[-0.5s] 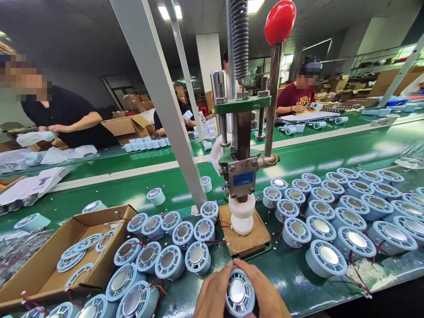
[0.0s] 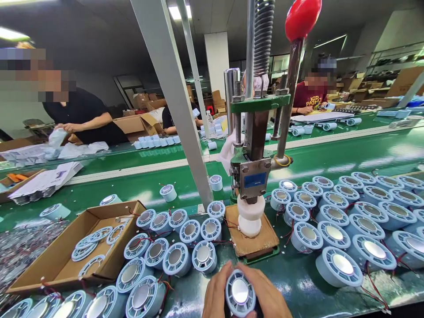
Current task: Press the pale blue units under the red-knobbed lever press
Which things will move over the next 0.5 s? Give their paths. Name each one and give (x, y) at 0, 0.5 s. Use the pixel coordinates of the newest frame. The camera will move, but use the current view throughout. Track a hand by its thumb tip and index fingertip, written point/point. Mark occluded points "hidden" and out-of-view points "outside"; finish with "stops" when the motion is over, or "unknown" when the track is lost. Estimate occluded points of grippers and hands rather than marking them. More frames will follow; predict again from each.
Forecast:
pale blue round unit with silver center: (240, 293) (234, 236)
right hand: (248, 301)/(239, 264) outside

